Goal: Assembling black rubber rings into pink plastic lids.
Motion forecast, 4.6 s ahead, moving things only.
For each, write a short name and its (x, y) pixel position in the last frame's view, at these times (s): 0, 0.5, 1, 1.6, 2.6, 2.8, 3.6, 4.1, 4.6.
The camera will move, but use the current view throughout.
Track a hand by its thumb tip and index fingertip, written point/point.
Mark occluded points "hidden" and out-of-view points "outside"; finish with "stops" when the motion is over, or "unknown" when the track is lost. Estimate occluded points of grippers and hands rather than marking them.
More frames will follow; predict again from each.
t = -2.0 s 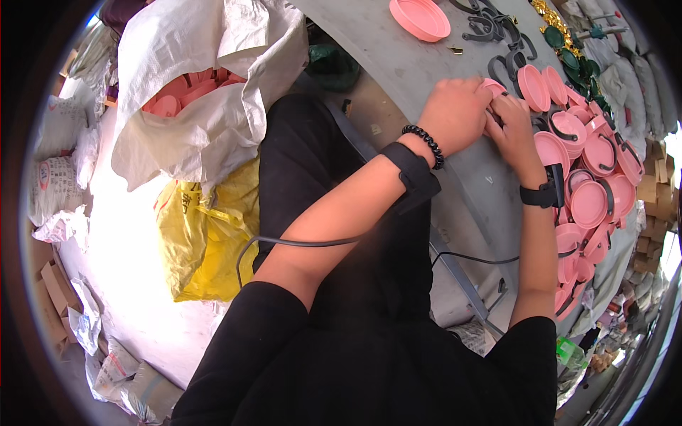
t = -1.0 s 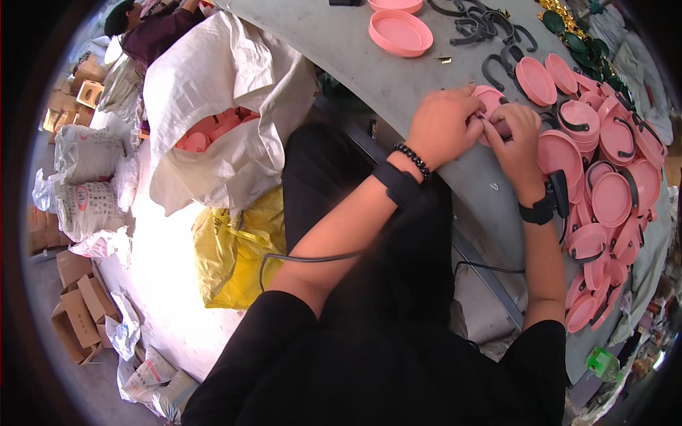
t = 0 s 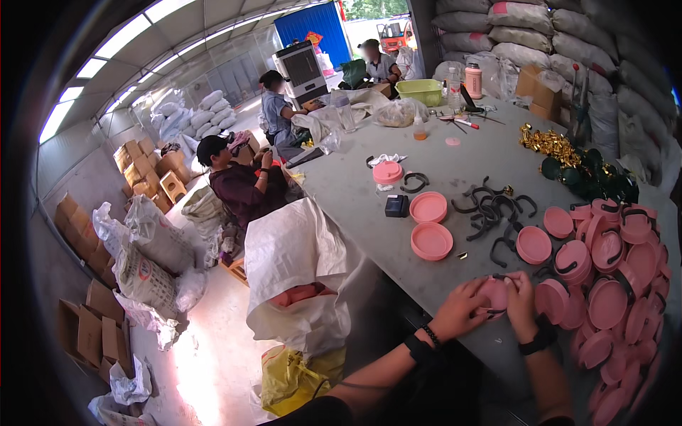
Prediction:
black curved ring handle: (508, 285) (504, 285) (504, 298) (505, 296) (506, 299) (507, 299) (509, 295) (499, 300) (502, 307)
left hand: (483, 317)/(487, 304) (484, 317)/(487, 303) (484, 318)/(486, 305) (484, 319)/(483, 306) (489, 324)/(488, 304) (490, 324)/(490, 300) (504, 315)/(504, 282) (483, 307)/(487, 291) (493, 326)/(489, 290)

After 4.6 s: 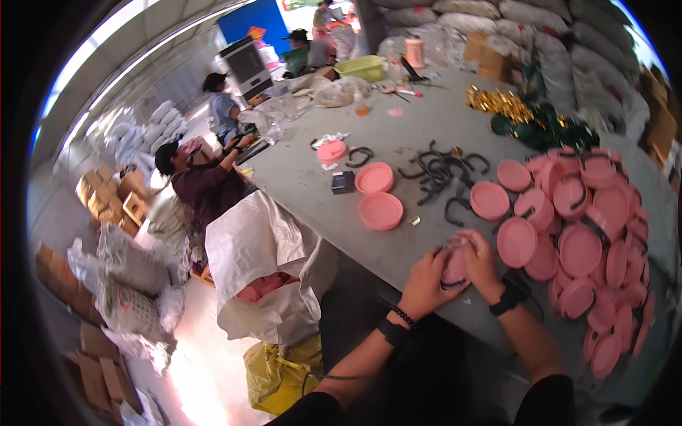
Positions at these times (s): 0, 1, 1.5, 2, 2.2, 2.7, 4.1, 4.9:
pink plastic lid: (454, 264) (568, 193) stops
pink plastic lid: (380, 210) (380, 210) (374, 210) (409, 244) (414, 245) (427, 273) (423, 262) (423, 261)
black curved ring handle: (466, 266) (576, 183) stops
black curved ring handle: (452, 208) (452, 208) (452, 208) (452, 208) (452, 208) (445, 235) (434, 273) (432, 262)
left hand: (459, 287)/(447, 251) (506, 227)/(504, 187) (385, 226)/(371, 204) (400, 236)/(397, 223) (417, 246)/(408, 226) (429, 297)/(424, 254) (431, 280)/(416, 256) (427, 276)/(416, 257)
right hand: (462, 240)/(457, 234) (443, 247)/(442, 234) (449, 253)/(447, 248) (453, 245)/(455, 224) (451, 245)/(453, 223) (447, 250)/(452, 242) (425, 282)/(435, 276) (418, 275)/(429, 269)

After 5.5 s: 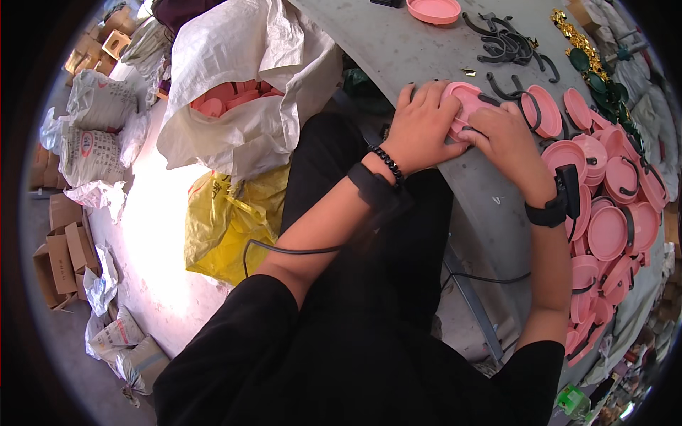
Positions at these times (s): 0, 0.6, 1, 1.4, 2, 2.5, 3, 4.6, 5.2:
pink plastic lid: (465, 110) (468, 113) (465, 117) (466, 119) (468, 121) (477, 127) (476, 128) (597, 169) (597, 169)
pink lid with black handle: (541, 112) (541, 112) (541, 112) (541, 112) (541, 112) (541, 112) (541, 112) (541, 112) (501, 97)
black curved ring handle: (490, 109) (493, 122) (494, 128) (494, 130) (496, 129) (502, 130) (499, 130) (608, 161) (608, 161)
left hand: (463, 141)/(457, 109) (462, 143)/(456, 114) (460, 140)/(454, 121) (461, 143)/(454, 123) (459, 144)/(452, 122) (489, 153)/(473, 121) (488, 150)/(481, 110) (523, 77)/(522, 49) (487, 75)/(483, 47)
right hand: (465, 136)/(471, 127) (493, 104)/(494, 97) (494, 105)/(486, 97) (495, 103)/(488, 97) (494, 104)/(484, 95) (502, 100)/(488, 96) (495, 128)/(491, 106) (510, 115)/(527, 106) (541, 111)/(525, 103)

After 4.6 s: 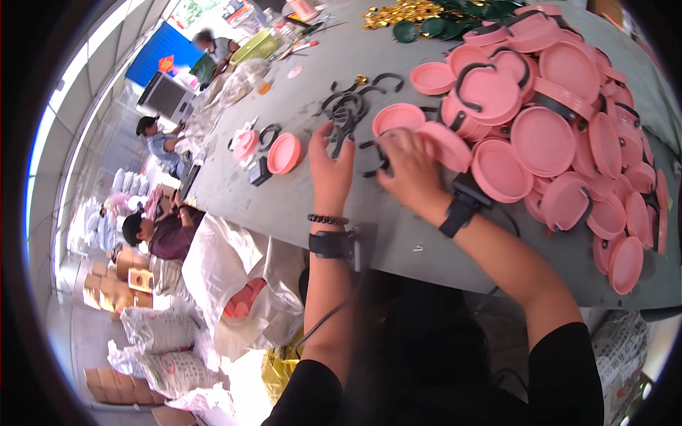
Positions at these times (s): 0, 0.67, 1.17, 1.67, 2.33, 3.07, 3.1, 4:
pink lid with black handle: (399, 122) (372, 158) (313, 154) (512, 75) (506, 79) stops
pink plastic lid: (283, 153) (283, 153) (283, 153) (283, 153) (283, 153) (274, 146) (277, 148) (325, 195)
black curved ring handle: (377, 155) hidden hidden (357, 176) (386, 146) (374, 164) (377, 166) (372, 181)
left hand: (352, 141)/(333, 123) (340, 167)/(322, 149) (297, 151)/(300, 152) (530, 119)/(514, 89) (327, 136)/(311, 128) (285, 154)/(279, 156) (283, 153)/(278, 156) (298, 188)/(315, 184)
right hand: (380, 171)/(381, 150) (392, 139)/(382, 147) (372, 160)/(383, 163) (357, 181)/(366, 171) (394, 165)/(398, 158) (378, 178)/(383, 170) (378, 178)/(382, 168) (362, 189)/(365, 175)

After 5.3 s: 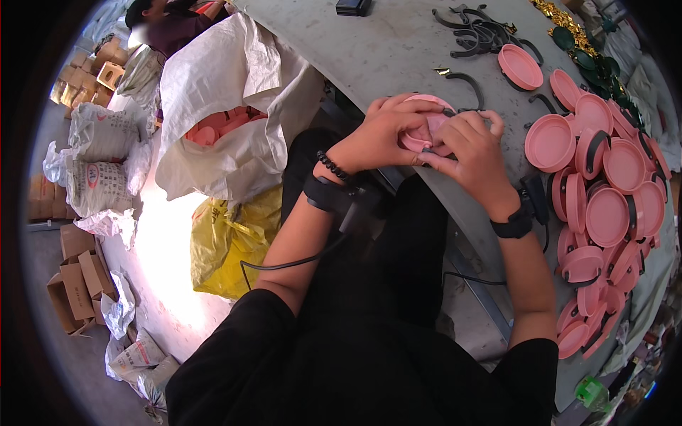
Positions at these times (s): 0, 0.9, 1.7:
right hand: (425, 158)/(440, 143) (434, 164)/(440, 148) (454, 123)/(455, 107)

